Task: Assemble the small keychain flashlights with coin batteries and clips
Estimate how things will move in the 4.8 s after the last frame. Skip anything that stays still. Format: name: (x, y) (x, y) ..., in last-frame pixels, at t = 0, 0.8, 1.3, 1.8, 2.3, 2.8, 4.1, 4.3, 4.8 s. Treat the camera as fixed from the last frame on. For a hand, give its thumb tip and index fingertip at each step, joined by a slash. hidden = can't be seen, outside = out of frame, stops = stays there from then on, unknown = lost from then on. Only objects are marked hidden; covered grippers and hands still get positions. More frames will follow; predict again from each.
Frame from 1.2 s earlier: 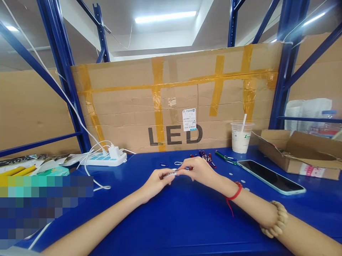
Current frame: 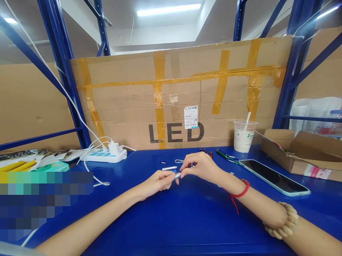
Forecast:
silver mini flashlight body: (176, 175) (176, 177) (178, 181) (167, 164) (170, 168) (167, 164) stops
silver flashlight end cap with clip: (182, 173) (182, 175) (191, 189) (216, 215) (200, 190) (190, 172) (187, 170) stops
left hand: (178, 172)/(177, 185) (177, 174)/(177, 186) (180, 176)/(178, 189) (174, 164)/(170, 168) (175, 169)/(175, 171) (174, 164)/(175, 167) stops
right hand: (178, 173)/(181, 173) (178, 176)/(182, 181) (178, 182)/(178, 184) (185, 181)/(185, 180) (214, 225)/(198, 211) (187, 178)/(182, 177) (180, 169)/(179, 170) (181, 172)/(179, 174) (180, 173)/(178, 172)

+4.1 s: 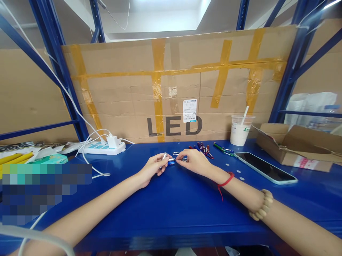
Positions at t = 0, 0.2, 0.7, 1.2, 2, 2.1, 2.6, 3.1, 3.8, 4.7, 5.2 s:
right hand: (178, 160)/(177, 162) (179, 164)/(177, 165) (178, 164)/(176, 163) (177, 166)/(177, 164) (176, 168)/(177, 165) (176, 167)/(177, 165) (178, 163)/(176, 162) (179, 162)/(176, 162) (176, 163)/(177, 164) (180, 163)/(176, 162) (180, 164)/(176, 163)

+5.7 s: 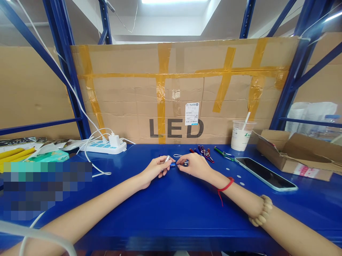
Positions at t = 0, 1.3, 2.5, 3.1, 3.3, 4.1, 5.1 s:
right hand: (180, 165)/(177, 165) (179, 161)/(176, 161) (179, 161)/(176, 161) (178, 163)/(175, 162) (178, 162)/(175, 162) (178, 163)/(175, 163) (176, 156)/(174, 156)

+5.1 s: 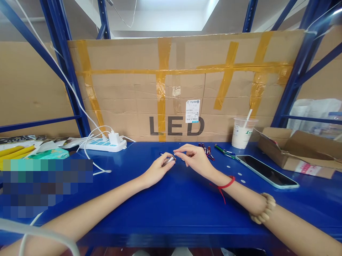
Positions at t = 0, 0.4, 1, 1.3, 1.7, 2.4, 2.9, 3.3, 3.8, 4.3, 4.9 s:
left hand: (176, 160)/(176, 161) (174, 157)/(174, 158) (176, 157)/(176, 162) (175, 159)/(175, 163) (175, 163)/(172, 167) (175, 163)/(174, 164) (173, 163)/(174, 165) (173, 164)/(174, 167) (172, 162)/(177, 161) (173, 159)/(177, 162) (174, 161)/(178, 167)
right hand: (176, 154)/(174, 154) (179, 149)/(178, 151) (175, 156)/(175, 157) (174, 158)/(175, 159) (174, 163)/(178, 163) (175, 161)/(177, 163) (174, 161)/(177, 162) (174, 166)/(178, 167) (174, 161)/(177, 164) (177, 159)/(177, 158) (178, 161)/(179, 161)

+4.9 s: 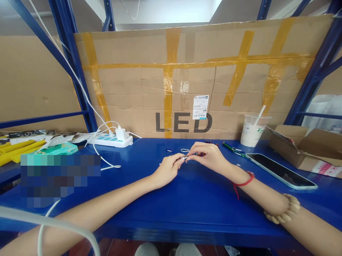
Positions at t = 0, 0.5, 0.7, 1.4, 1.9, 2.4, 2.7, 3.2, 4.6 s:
left hand: (183, 158)/(187, 164) (183, 159)/(187, 165) (183, 160)/(187, 165) (182, 162)/(185, 164) (182, 163)/(186, 164) (183, 163)/(186, 162) (183, 161)/(186, 160) (181, 154)/(184, 156) (185, 163)/(181, 166)

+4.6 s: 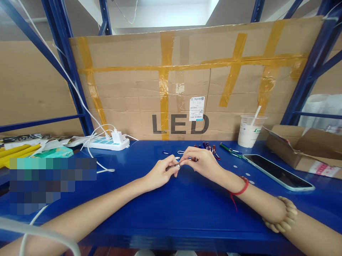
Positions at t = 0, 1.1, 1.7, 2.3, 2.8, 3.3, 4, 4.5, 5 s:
silver mini flashlight body: (175, 166) (175, 157) (175, 161) (173, 163) (171, 160) (171, 161) (170, 159) (168, 158) (170, 156)
left hand: (180, 166)/(176, 169) (181, 155)/(176, 159) (181, 159)/(174, 163) (177, 164)/(178, 166) (176, 159)/(177, 159) (177, 160)/(178, 157) (177, 160)/(176, 153) (177, 161)/(174, 155) (177, 156)/(175, 156)
right hand: (181, 160)/(181, 163) (179, 154)/(180, 157) (178, 160)/(180, 162) (176, 164)/(181, 169) (177, 158)/(177, 163) (178, 156)/(180, 165) (186, 152)/(184, 150) (188, 161)/(190, 160) (191, 161)/(190, 163)

